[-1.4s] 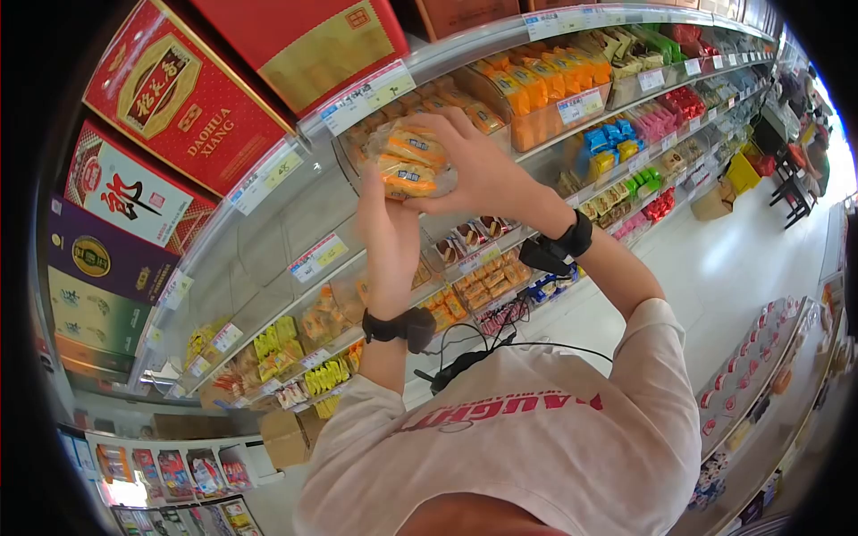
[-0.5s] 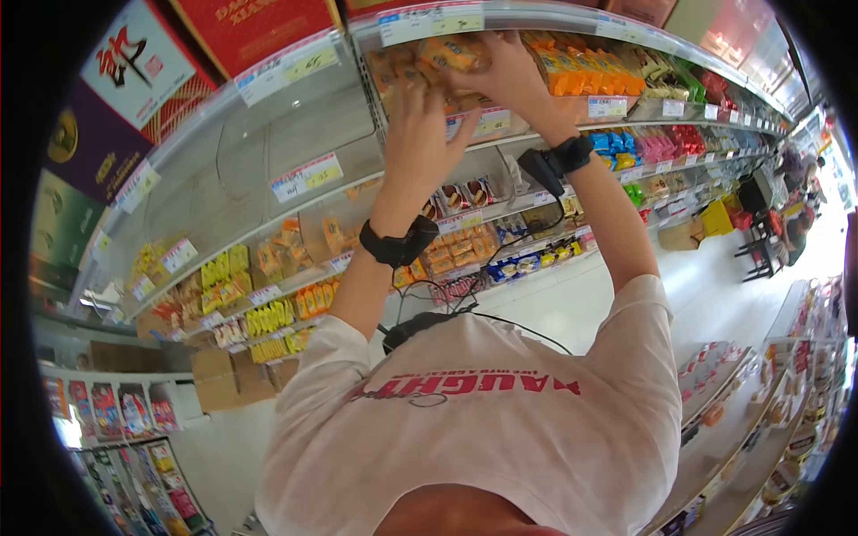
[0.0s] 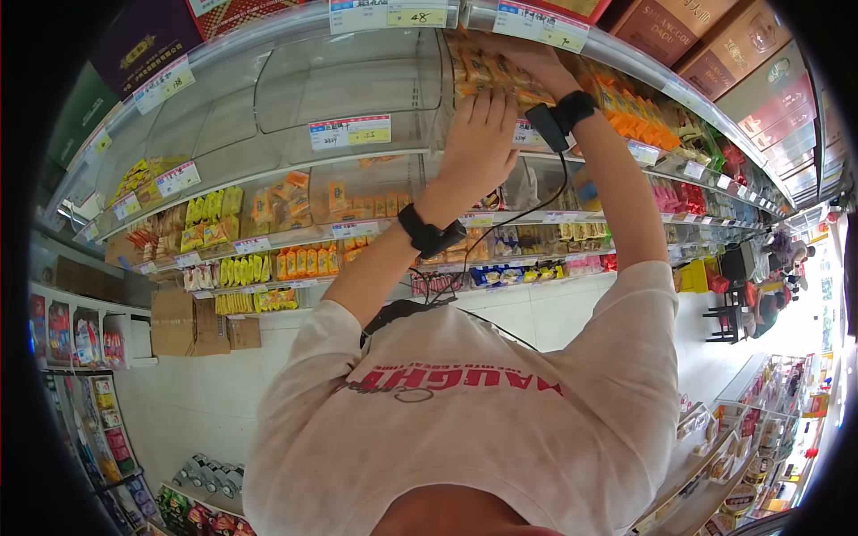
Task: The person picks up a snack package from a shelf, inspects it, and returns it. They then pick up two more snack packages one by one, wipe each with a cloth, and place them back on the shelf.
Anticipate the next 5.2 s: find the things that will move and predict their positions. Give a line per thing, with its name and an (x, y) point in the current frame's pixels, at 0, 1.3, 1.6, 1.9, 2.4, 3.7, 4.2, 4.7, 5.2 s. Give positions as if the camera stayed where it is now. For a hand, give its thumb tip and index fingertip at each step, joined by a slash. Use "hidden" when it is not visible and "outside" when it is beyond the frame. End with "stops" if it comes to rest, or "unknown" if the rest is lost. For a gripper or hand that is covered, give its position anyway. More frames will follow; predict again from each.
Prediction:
right hand: (480, 47)/(487, 14) (507, 32)/(523, 11) (504, 31)/(520, 9) (503, 29)/(519, 7) (503, 28)/(517, 7) (496, 23)/(506, 5) (500, 22)/(509, 5) stops

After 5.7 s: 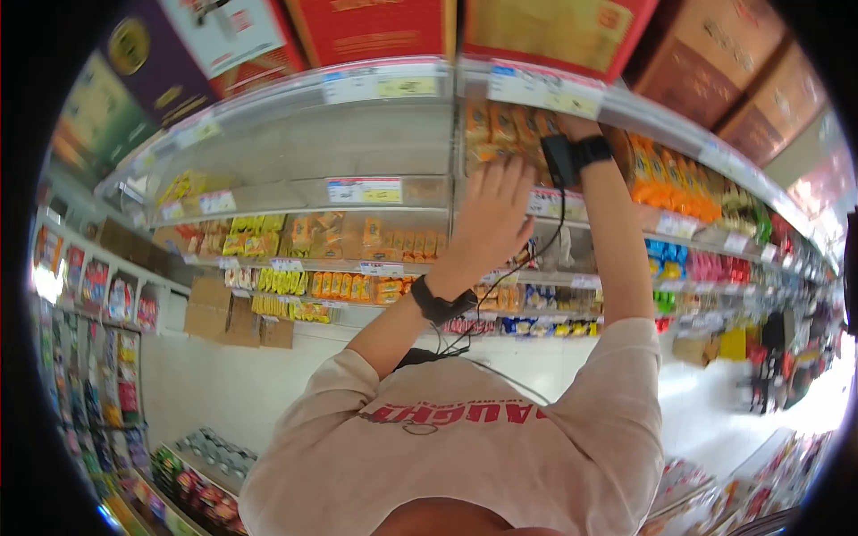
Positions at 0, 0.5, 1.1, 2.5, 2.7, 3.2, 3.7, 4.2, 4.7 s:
bunch of orange snack packs: hidden hidden hidden hidden hidden (329, 265) (311, 274) (326, 268) (365, 265)
left hand: (530, 216)/(529, 167) (486, 310)/(500, 281) (330, 279)/(330, 264) (320, 300)/(323, 294) (319, 301)/(321, 294) (331, 270)/(336, 255) (310, 276)/(314, 265) (318, 269)/(319, 254) (336, 263)/(347, 258)
right hand: (544, 71)/(552, 57) (540, 77)/(545, 64) (413, 327)/(391, 311) (430, 227)/(429, 208) (418, 222)/(416, 207) (345, 281)/(331, 242) (394, 241)/(403, 210) (381, 254)/(380, 214) (372, 281)/(369, 246)

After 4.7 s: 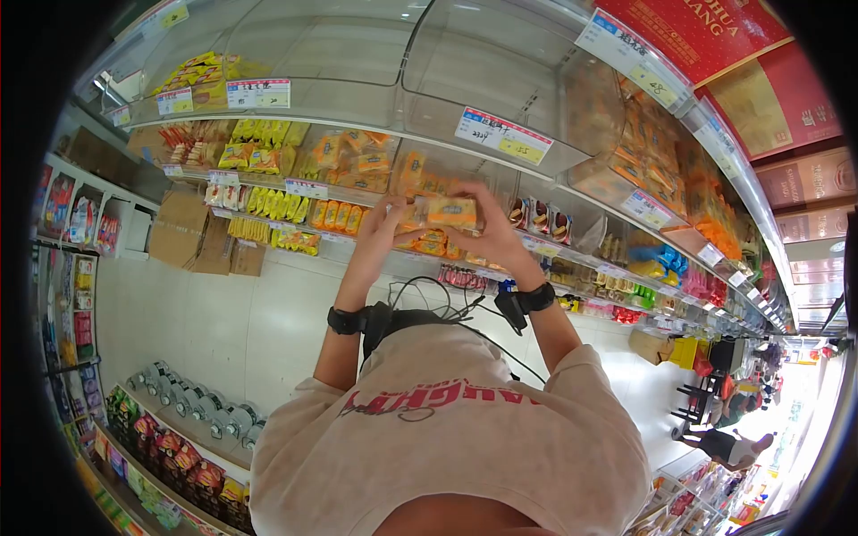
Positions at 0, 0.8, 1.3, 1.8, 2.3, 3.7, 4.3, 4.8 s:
bunch of orange snack packs: (440, 213) (348, 224) (400, 207) (516, 245) (537, 238) (446, 220) (421, 227) (527, 230)
orange snack pack in clear wrapper: hidden hidden (461, 203) (517, 249) (564, 291) hidden (565, 209) (587, 263)
left hand: (403, 204)/(410, 199) (342, 219)/(340, 210) (385, 201)/(386, 196) (495, 239)/(492, 206) (549, 253)/(549, 235) (463, 222)/(451, 206) (423, 227)/(422, 209) (529, 224)/(526, 214)
right hand: (447, 233)/(453, 194) (421, 202)/(425, 189) (461, 222)/(468, 180) (524, 275)/(547, 231) (541, 271)/(567, 246) (525, 192)/(528, 197) (564, 214)/(577, 200) (581, 293)/(603, 268)

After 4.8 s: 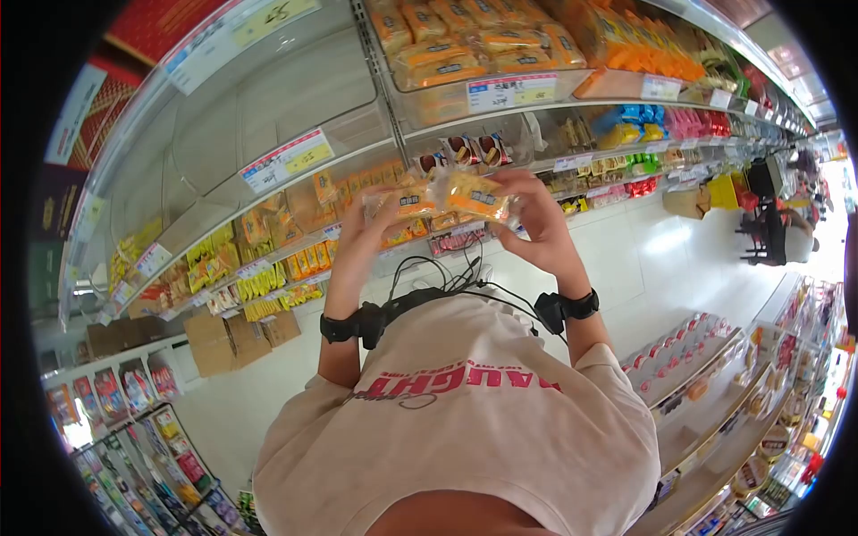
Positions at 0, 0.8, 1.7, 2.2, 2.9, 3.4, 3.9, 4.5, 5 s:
bunch of orange snack packs: (401, 202) (441, 208) (456, 235) (487, 223) (550, 94) (544, 18) outside outside hidden
left hand: (393, 199)/(395, 187) (435, 230)/(422, 182) (437, 284)/(448, 217) (461, 283)/(455, 170) (528, 117)/(526, 27) (457, 27)/outside outside outside outside
right hand: (495, 233)/(497, 193) (472, 237)/(458, 184) (483, 275)/(468, 189) (510, 286)/(514, 181) (564, 164)/(545, 48) (542, 53)/outside (518, 12)/outside outside outside

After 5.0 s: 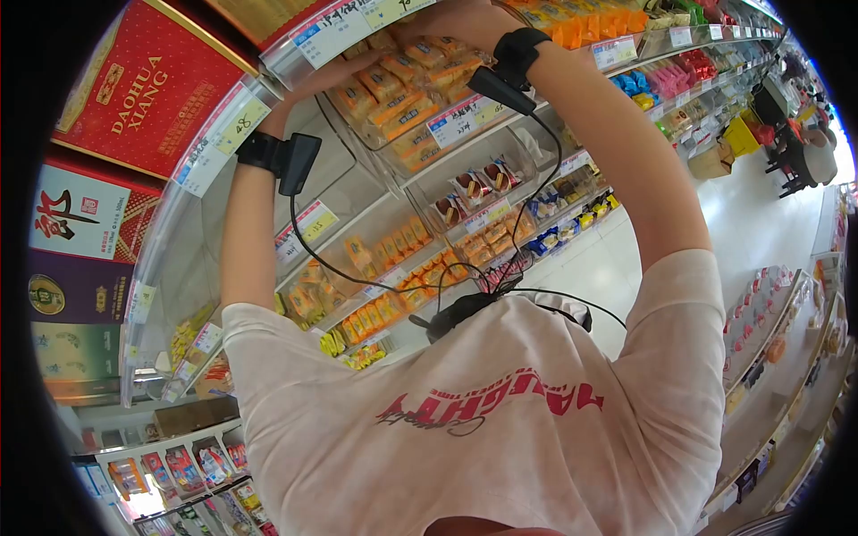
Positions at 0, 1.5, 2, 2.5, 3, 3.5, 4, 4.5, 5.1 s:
left hand: (378, 54)/(372, 31) (382, 65)/(372, 49) (370, 57)/(356, 40) (378, 48)/(360, 43) (321, 49)/(322, 35) (297, 96)/(288, 88) (325, 300)/(316, 324) (238, 404)/(245, 399) (281, 361)/(283, 363)
right hand: (393, 26)/outside (426, 5)/outside (419, 11)/outside outside (500, 57)/(487, 49) (592, 150)/(585, 138) (511, 215)/(500, 212) (332, 295)/(332, 298) (375, 240)/(372, 245)

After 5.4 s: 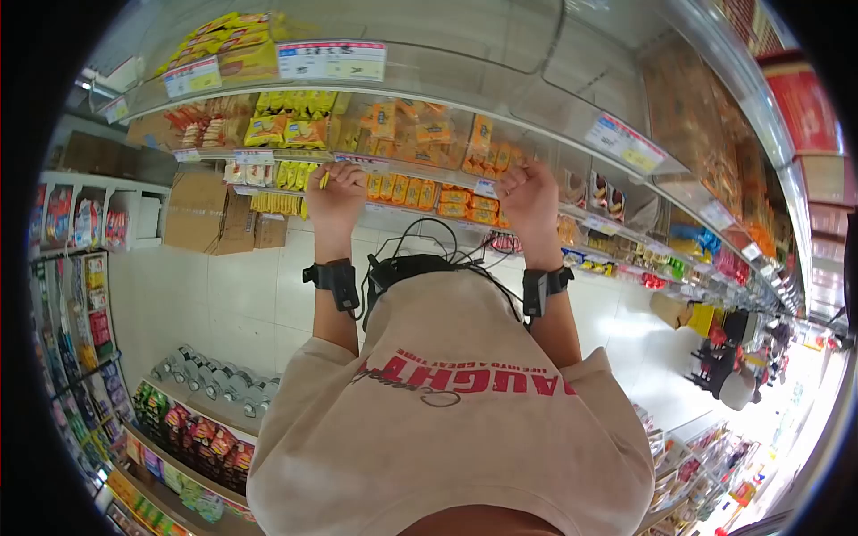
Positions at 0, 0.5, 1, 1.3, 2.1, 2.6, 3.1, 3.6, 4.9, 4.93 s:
bunch of orange snack packs: hidden hidden (340, 180) (325, 196) (326, 181) (319, 194) (330, 181) (390, 177) (701, 292) (702, 289)
left hand: (323, 164)/(325, 172) (309, 189)/(312, 197) (334, 179)/(350, 171) (311, 192)/(323, 183) (326, 179)/(329, 166) (307, 198)/(312, 180) (332, 196)/(331, 181) (385, 192)/(376, 166) (689, 314)/(680, 219) (689, 309)/(680, 216)
right hand: (529, 159)/(523, 164) (361, 140)/(363, 107) (347, 187)/(338, 136) (371, 124)/(380, 99) (338, 186)/(341, 157) (430, 136)/(420, 117) (350, 196)/(349, 154) (412, 194)/(411, 161) (688, 337)/(736, 277) (692, 333)/(739, 275)

